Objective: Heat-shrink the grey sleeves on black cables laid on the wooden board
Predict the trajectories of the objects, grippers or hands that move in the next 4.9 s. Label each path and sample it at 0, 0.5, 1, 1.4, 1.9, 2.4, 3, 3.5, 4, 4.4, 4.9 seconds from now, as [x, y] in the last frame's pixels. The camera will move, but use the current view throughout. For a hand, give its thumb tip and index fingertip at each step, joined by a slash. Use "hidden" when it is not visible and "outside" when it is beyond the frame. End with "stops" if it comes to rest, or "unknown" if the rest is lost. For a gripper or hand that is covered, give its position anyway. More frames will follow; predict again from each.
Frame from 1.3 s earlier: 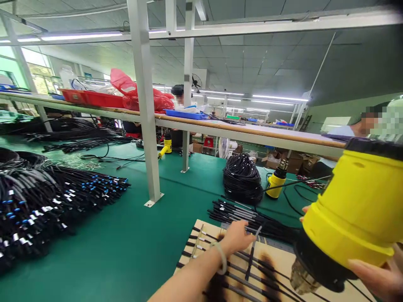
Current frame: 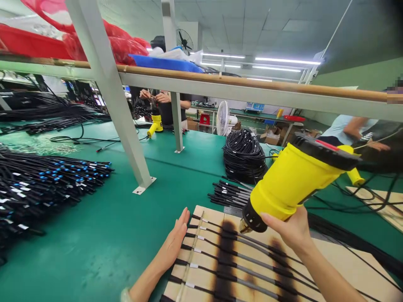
yellow and black heat gun: [288, 183] [273, 183] [272, 184] [271, 183] [270, 183] [266, 182] [264, 182] [260, 180] [254, 180] [252, 182] [250, 181]
right hand: [258, 212]/[265, 197] [245, 213]/[255, 197] [243, 213]/[254, 195] [243, 212]/[252, 196] [243, 212]/[251, 197] [238, 212]/[247, 196] [236, 212]/[246, 194] [233, 211]/[242, 194] [231, 210]/[239, 194] [230, 211]/[238, 194] [228, 211]/[233, 193]

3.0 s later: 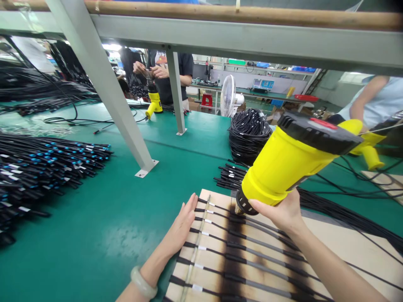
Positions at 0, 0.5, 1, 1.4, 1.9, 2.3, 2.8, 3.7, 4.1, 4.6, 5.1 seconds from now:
yellow and black heat gun: [283, 164] [278, 163] [272, 163] [269, 164] [266, 164] [288, 177] [281, 172] [266, 169] [263, 169] [267, 174] [264, 163]
right hand: [248, 198]/[259, 179] [244, 196]/[255, 179] [243, 195]/[251, 179] [241, 197]/[250, 178] [239, 197]/[244, 177] [252, 211]/[255, 196] [247, 208]/[254, 190] [239, 203]/[246, 183] [238, 204]/[243, 182] [236, 209]/[240, 189] [236, 201]/[242, 180]

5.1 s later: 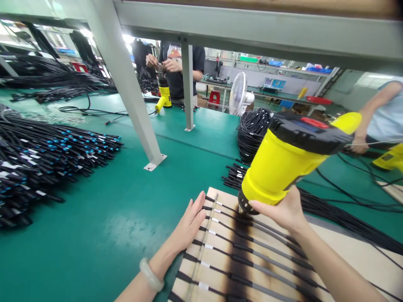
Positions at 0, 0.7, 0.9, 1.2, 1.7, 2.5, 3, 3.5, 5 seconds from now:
yellow and black heat gun: [282, 165] [306, 196] [311, 197] [313, 204] [303, 194] [287, 184] [286, 186] [290, 189] [314, 216]
left hand: [205, 210]/[204, 192] [206, 210]/[203, 191] [207, 213]/[204, 193] [210, 220]/[206, 193] stops
right hand: [249, 201]/[256, 181] [265, 230]/[267, 213] [267, 234]/[266, 215] [266, 236]/[270, 219] [261, 232]/[265, 218] [255, 224]/[260, 204] [253, 222]/[259, 201] [255, 222]/[258, 205] [269, 251]/[271, 235]

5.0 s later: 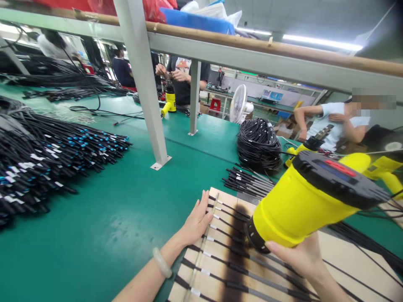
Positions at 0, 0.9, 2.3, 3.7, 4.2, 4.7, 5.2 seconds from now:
yellow and black heat gun: [298, 206] [280, 189] [276, 195] [271, 179] [269, 167] [301, 205] [308, 221]
right hand: [262, 235]/[264, 222] [250, 222]/[253, 205] [248, 228]/[248, 211] [247, 213]/[250, 195] [247, 193]/[255, 177] [269, 240]/[269, 224] [274, 254]/[272, 236]

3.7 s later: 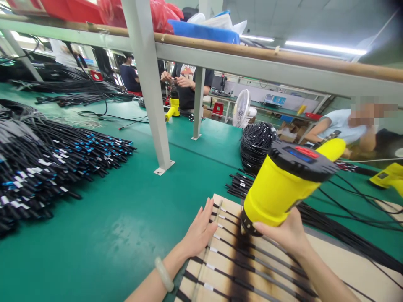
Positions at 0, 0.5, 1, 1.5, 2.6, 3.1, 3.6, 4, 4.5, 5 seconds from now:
yellow and black heat gun: [280, 190] [278, 175] [315, 220] [323, 238] [290, 219] [293, 226] [290, 217] [299, 225] [319, 239] [323, 257]
right hand: [255, 225]/[258, 206] [255, 203]/[262, 186] [281, 257]/[280, 239] [286, 274]/[284, 253] [262, 259]/[261, 236] [260, 263]/[256, 239] [259, 260]/[259, 240] [271, 265]/[269, 244] [281, 286]/[281, 258] [274, 299]/[275, 272]

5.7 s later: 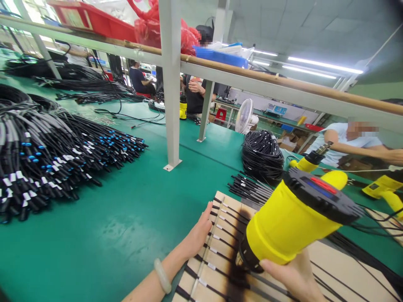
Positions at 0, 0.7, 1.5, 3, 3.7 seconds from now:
yellow and black heat gun: [288, 221] [284, 216] [286, 215] [316, 244] [305, 244]
right hand: [257, 256]/[254, 232] [255, 254]/[253, 235] [256, 251]/[257, 235] [273, 281]/[275, 257] [264, 287]/[265, 249]

